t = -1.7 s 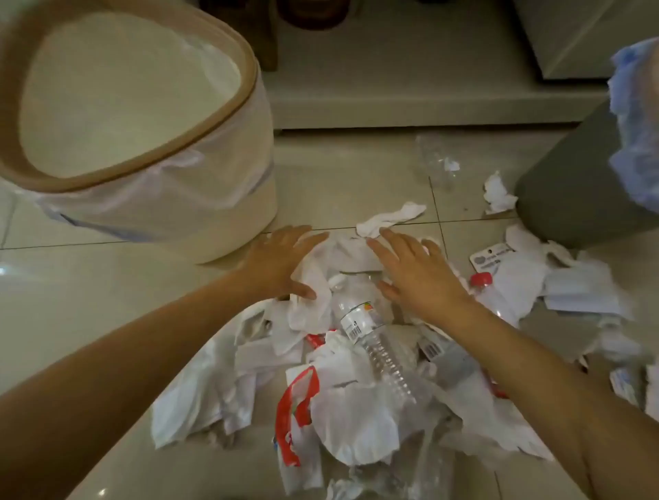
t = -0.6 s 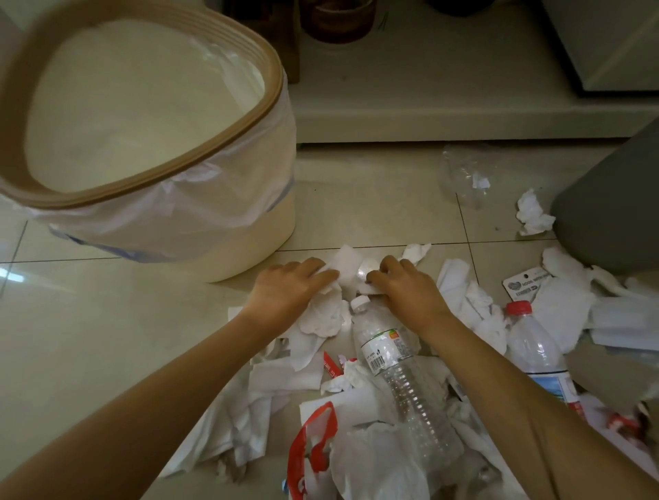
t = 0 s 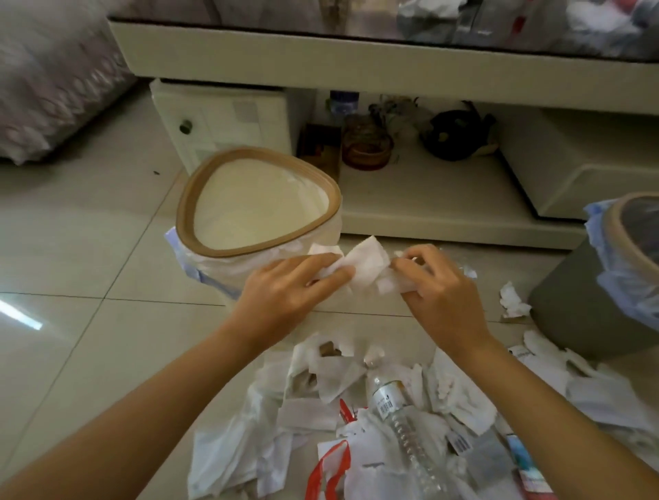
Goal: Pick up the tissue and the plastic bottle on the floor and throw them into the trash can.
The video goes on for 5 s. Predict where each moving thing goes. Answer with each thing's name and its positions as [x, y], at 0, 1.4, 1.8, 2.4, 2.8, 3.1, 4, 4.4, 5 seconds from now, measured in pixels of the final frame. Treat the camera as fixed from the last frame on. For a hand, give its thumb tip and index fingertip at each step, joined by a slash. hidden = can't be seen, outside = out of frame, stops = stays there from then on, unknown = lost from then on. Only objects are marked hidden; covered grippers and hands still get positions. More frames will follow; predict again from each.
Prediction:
tissue with brown cardboard scrap: [324, 366] [324, 366] [324, 366] [349, 355] [406, 336] [399, 337] [303, 226] [230, 173] hidden
crumpled white tissue: [460, 394] [460, 394] [460, 394] [460, 394] [460, 394] [445, 354] [354, 222] [248, 152] hidden
left hand: [325, 285]/[342, 266] [318, 318]/[326, 297] [335, 389]/[331, 339] [342, 351]/[351, 335] [394, 325]/[412, 308] [385, 332]/[401, 316] [299, 225]/[307, 200] [246, 180]/[237, 135] [236, 210]/[233, 175]
right hand: [399, 273]/[396, 265] [353, 334]/[349, 302] [369, 392]/[363, 365] [421, 394]/[417, 365] [437, 402]/[435, 354] [437, 391]/[428, 371] [366, 243]/[360, 233] [277, 182]/[273, 178] [250, 214]/[251, 181]

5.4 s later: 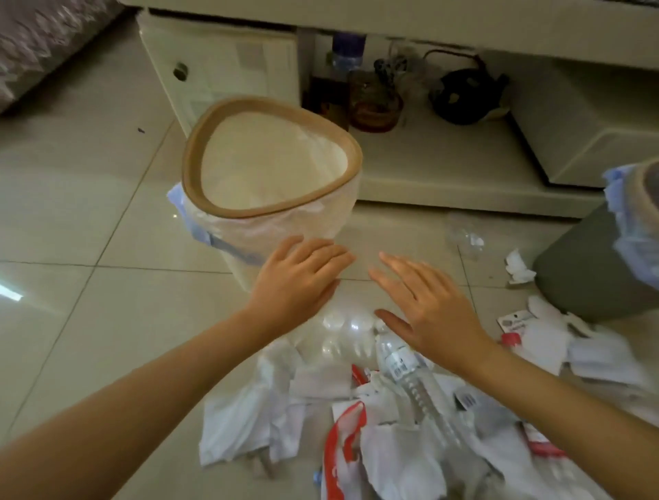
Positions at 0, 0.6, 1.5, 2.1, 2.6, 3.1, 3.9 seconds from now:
clear bottle with white cap: [410, 379] [410, 379] [513, 346] [553, 318] outside outside outside
bottle with red cap: [535, 423] [535, 423] [567, 404] [653, 359] outside outside hidden
left hand: [334, 280]/[347, 254] [351, 388]/[368, 337] [506, 335]/[466, 300] [546, 324]/[511, 265] outside outside [596, 307]/[596, 263]
right hand: [377, 305]/[375, 264] [415, 418]/[405, 368] [526, 386]/[554, 350] [581, 347]/[599, 303] outside outside [634, 310]/[632, 286]

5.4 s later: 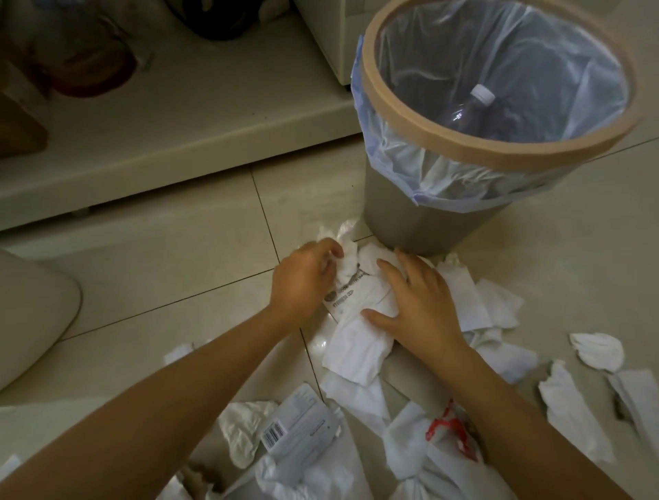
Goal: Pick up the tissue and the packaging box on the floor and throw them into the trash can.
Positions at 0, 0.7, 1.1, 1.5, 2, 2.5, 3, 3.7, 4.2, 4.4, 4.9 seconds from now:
clear plastic wrapper: [335, 233] [317, 245] [291, 281] [195, 270] outside outside hidden hidden hidden hidden hidden
small crumpled tissue: [346, 263] [341, 265] [287, 301] [172, 297] outside hidden hidden hidden hidden hidden hidden
long white tissue: [362, 335] [359, 341] [357, 327] [243, 317] hidden hidden hidden hidden hidden hidden hidden
cardboard packaging card: [345, 295] [345, 295] [338, 294] [295, 316] [236, 348] stops
wrinkled white tissue: hidden [190, 396] [190, 396] [190, 396] [190, 396] [190, 396] [190, 396] [190, 396] [190, 396] [204, 411] [199, 390]
small off-white tissue: [245, 428] [245, 428] [245, 428] [245, 428] [245, 428] [245, 428] [245, 428] [245, 428] [245, 428] [245, 428] [233, 415]
left hand: [332, 260]/[339, 252] [326, 276]/[328, 259] [255, 316]/[271, 302] [141, 330]/[154, 305] outside outside outside outside [168, 467]/[186, 368] [186, 433]/[211, 375] [153, 397]/[183, 376]
right hand: [364, 312]/[382, 261] [367, 315]/[359, 279] [387, 319]/[374, 308] [300, 314]/[280, 287] outside unknown

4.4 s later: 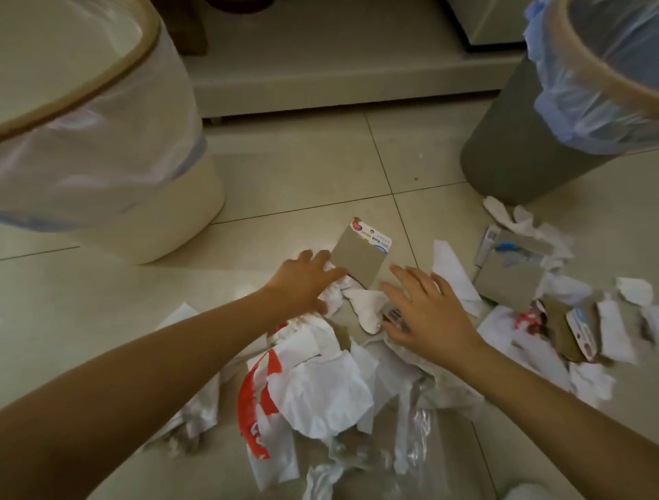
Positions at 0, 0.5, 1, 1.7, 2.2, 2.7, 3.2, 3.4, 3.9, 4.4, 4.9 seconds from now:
cardboard packaging card: [360, 250] [360, 250] [371, 234] [367, 232] [355, 221] [264, 72] outside outside hidden hidden hidden
wrinkled white tissue: [332, 295] [334, 276] [364, 255] [368, 270] [357, 262] [285, 151] outside outside hidden hidden hidden
small off-white tissue: [367, 307] [356, 301] [389, 281] [405, 306] [410, 289] [370, 149] outside [48, 29] hidden hidden hidden
grey packaging with barcode: [392, 315] [392, 315] [406, 307] [425, 297] [399, 306] [385, 125] outside hidden hidden hidden hidden
left hand: [325, 306]/[344, 266] [306, 272]/[330, 260] [342, 248]/[353, 239] [368, 259]/[350, 220] [360, 249]/[344, 211] [278, 137]/[239, 56] outside outside [166, 123]/[155, 82] [400, 274]/[406, 239] [448, 348]/[465, 288]
right hand: [388, 324]/[388, 290] [376, 342]/[369, 316] [394, 287]/[387, 273] [410, 314]/[431, 281] [414, 301]/[422, 262] [366, 167]/[383, 98] outside outside [187, 144]/[178, 118] [459, 317]/[457, 296] [497, 351]/[501, 332]

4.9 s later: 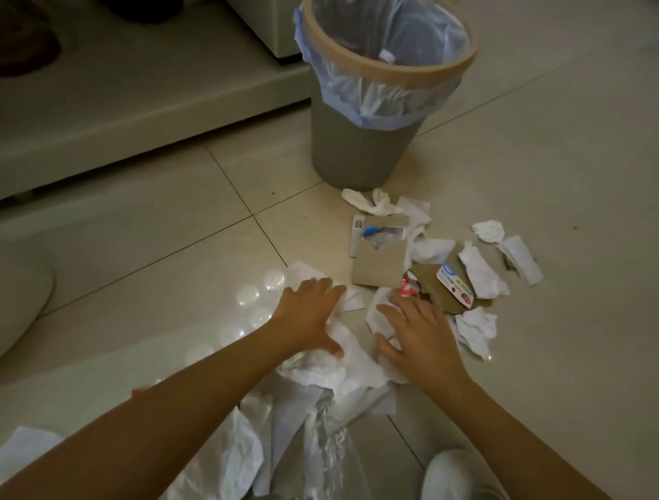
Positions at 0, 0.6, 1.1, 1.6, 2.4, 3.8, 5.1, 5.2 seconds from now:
large white tissue with cardboard scrap: [335, 363] [324, 307] [314, 320] [284, 266] [303, 335] outside outside outside
tissue with red wrapper: [396, 299] [396, 299] [374, 312] [355, 279] [336, 282] outside hidden hidden
left hand: [341, 350]/[342, 284] [315, 273]/[323, 268] [306, 311]/[310, 272] [269, 250]/[275, 226] [287, 344]/[302, 319] outside outside outside
right hand: [380, 335]/[384, 314] [397, 346]/[397, 292] [382, 324]/[368, 310] [356, 294]/[351, 279] [344, 308]/[337, 293] [21, 205]/outside outside outside

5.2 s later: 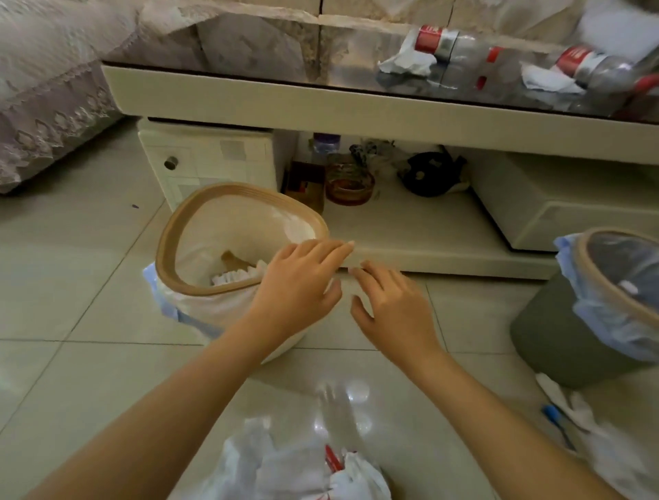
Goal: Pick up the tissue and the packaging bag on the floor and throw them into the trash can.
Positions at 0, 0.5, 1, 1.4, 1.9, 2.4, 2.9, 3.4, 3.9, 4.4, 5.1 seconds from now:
blue cardboard packaging: [556, 421] [556, 421] [556, 421] [556, 435] [503, 401] [494, 399] [488, 383] [472, 379] [453, 376] [423, 351] [273, 187]
white card with barcode: hidden hidden hidden [573, 460] [559, 445] [532, 407] [501, 408] [482, 404] [461, 402] [427, 380] [299, 230]
bunch of white tissues: [623, 459] [623, 459] [623, 459] [623, 459] [623, 459] [623, 459] [535, 458] [520, 448] [508, 443] [457, 414] [348, 233]
twisted off-white tissue: [566, 402] [566, 402] [566, 402] [566, 402] [566, 402] [566, 402] [566, 402] [566, 402] [516, 371] [480, 376] [361, 181]
left hand: [338, 282]/[347, 246] [463, 393]/[476, 351] [544, 473]/[566, 435] [527, 439]/[556, 417] [499, 393]/[494, 387] [501, 382]/[488, 384] [494, 403]/[479, 370] [475, 396]/[462, 365] [453, 394]/[446, 363] [420, 372]/[415, 336] [282, 224]/[255, 170]
right hand: [354, 299]/[354, 273] [524, 441]/[522, 408] outside outside [560, 497]/[552, 465] [517, 447]/[529, 411] [533, 451]/[547, 413] [537, 447]/[529, 405] [516, 427]/[488, 374] [484, 426]/[458, 390] [350, 233]/[340, 200]

